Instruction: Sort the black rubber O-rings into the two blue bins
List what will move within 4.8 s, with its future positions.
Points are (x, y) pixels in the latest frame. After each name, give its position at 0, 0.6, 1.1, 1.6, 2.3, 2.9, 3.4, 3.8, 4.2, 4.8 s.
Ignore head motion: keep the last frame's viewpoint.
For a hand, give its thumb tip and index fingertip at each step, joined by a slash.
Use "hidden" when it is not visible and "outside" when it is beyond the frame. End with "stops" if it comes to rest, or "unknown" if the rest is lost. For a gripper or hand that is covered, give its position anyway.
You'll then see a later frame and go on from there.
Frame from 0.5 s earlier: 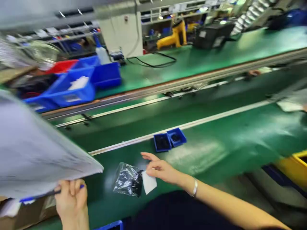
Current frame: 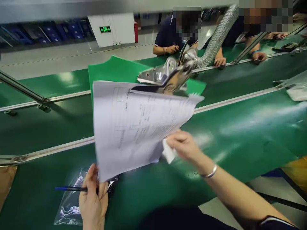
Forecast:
green clipboard with metal clip: (130, 73) (157, 194) (157, 194) (153, 198) (149, 194) (147, 191) (158, 194) (183, 196) stops
stack of printed sheets: (137, 128) (191, 183) (191, 183) (189, 186) (185, 185) (183, 185) (210, 191) (244, 218) (216, 197) (212, 191)
blue ballpoint pen: (77, 189) (124, 177) (125, 186) stops
small white paper square: (169, 151) (188, 162) (198, 147) (197, 153) (196, 143) (194, 141) stops
left hand: (90, 180)/(95, 183) (130, 184)/(130, 178) (154, 198)/(146, 191) (158, 196)/(151, 202) (151, 192)/(142, 178) (147, 194)/(140, 175) (151, 199)/(141, 179) (179, 212)/(162, 186) (181, 213)/(175, 197) (176, 203)/(172, 193)
right hand: (167, 144)/(167, 150) (184, 160)/(186, 160) (203, 146)/(200, 145) (203, 164)/(201, 161) (202, 145)/(200, 144) (200, 168)/(199, 165) (236, 177)/(232, 165) (258, 187)/(260, 176) (222, 181)/(218, 169) (218, 183)/(212, 172)

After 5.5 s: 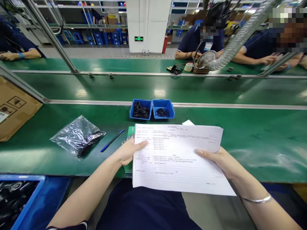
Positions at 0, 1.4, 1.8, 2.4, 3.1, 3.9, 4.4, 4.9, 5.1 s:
green clipboard with metal clip: (130, 133) (129, 150) (128, 149) stops
stack of printed sheets: (178, 157) (169, 145) (168, 149) (167, 148) (161, 147) (165, 148) stops
left hand: (151, 141)/(153, 140) (129, 141)/(127, 141) (129, 141)/(127, 141) (129, 140)/(126, 141) (125, 141)/(122, 138) (166, 173)/(167, 150) (170, 173)/(170, 158) (170, 174)/(172, 166) (172, 177)/(173, 163)
right hand: (197, 149)/(191, 142) (182, 140)/(179, 136) (179, 143)/(178, 139) (179, 143)/(178, 139) (181, 139)/(179, 135) (188, 143)/(187, 133) (191, 142)/(188, 136) (196, 140)/(192, 137) (192, 134)/(189, 131)

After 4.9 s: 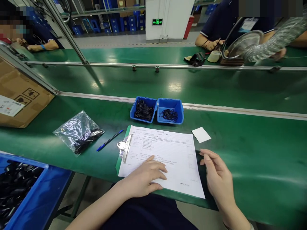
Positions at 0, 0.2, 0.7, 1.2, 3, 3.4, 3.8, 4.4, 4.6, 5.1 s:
stack of printed sheets: (162, 158) (162, 158) (162, 158) (162, 158) (156, 156) (157, 156) (157, 157) (159, 153) stops
blue ballpoint pen: (110, 140) (110, 140) (103, 145) (110, 122) (210, 132) (210, 150) (190, 147) (186, 137) (187, 137) (188, 140)
small white paper square: (201, 135) (201, 135) (201, 135) (201, 135) (199, 132) (197, 147) (180, 149) (180, 142) stops
left hand: (164, 192)/(167, 183) (166, 196)/(170, 179) (166, 194)/(170, 176) (160, 181)/(164, 168) (81, 158)/(79, 162) (84, 151)/(83, 152) (88, 157)/(77, 148) (132, 151)/(131, 137) (130, 152)/(129, 136) (131, 152)/(122, 133)
right hand: (206, 157)/(201, 152) (200, 151)/(196, 147) (109, 141)/(109, 142) (119, 126)/(113, 124) (201, 133)/(206, 138) (197, 144)/(200, 152) (182, 148)/(184, 151) (180, 139)/(188, 145) (180, 139)/(188, 145) (181, 140)/(185, 145)

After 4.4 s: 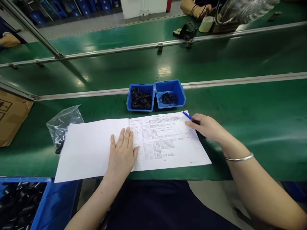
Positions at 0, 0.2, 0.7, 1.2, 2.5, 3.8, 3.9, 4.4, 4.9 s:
blue ballpoint pen: (192, 119) (192, 119) (195, 121) (171, 136) (194, 124) stops
small white paper square: (185, 125) (185, 125) (184, 125) (164, 142) (167, 140) stops
left hand: (138, 145)/(134, 131) (136, 146)/(131, 131) (137, 147)/(123, 129) (136, 147)/(123, 129) (137, 146)/(122, 128) (132, 147)/(132, 137) (131, 147)/(131, 137) (131, 147)/(131, 137) (115, 160)/(116, 153)
right hand: (186, 122)/(194, 127) (185, 122)/(194, 127) (187, 123)/(191, 127) (167, 139)/(172, 141) (187, 126)/(199, 132) (189, 126)/(199, 132) (189, 126)/(200, 132) (189, 126)/(199, 131) (189, 126)/(197, 132)

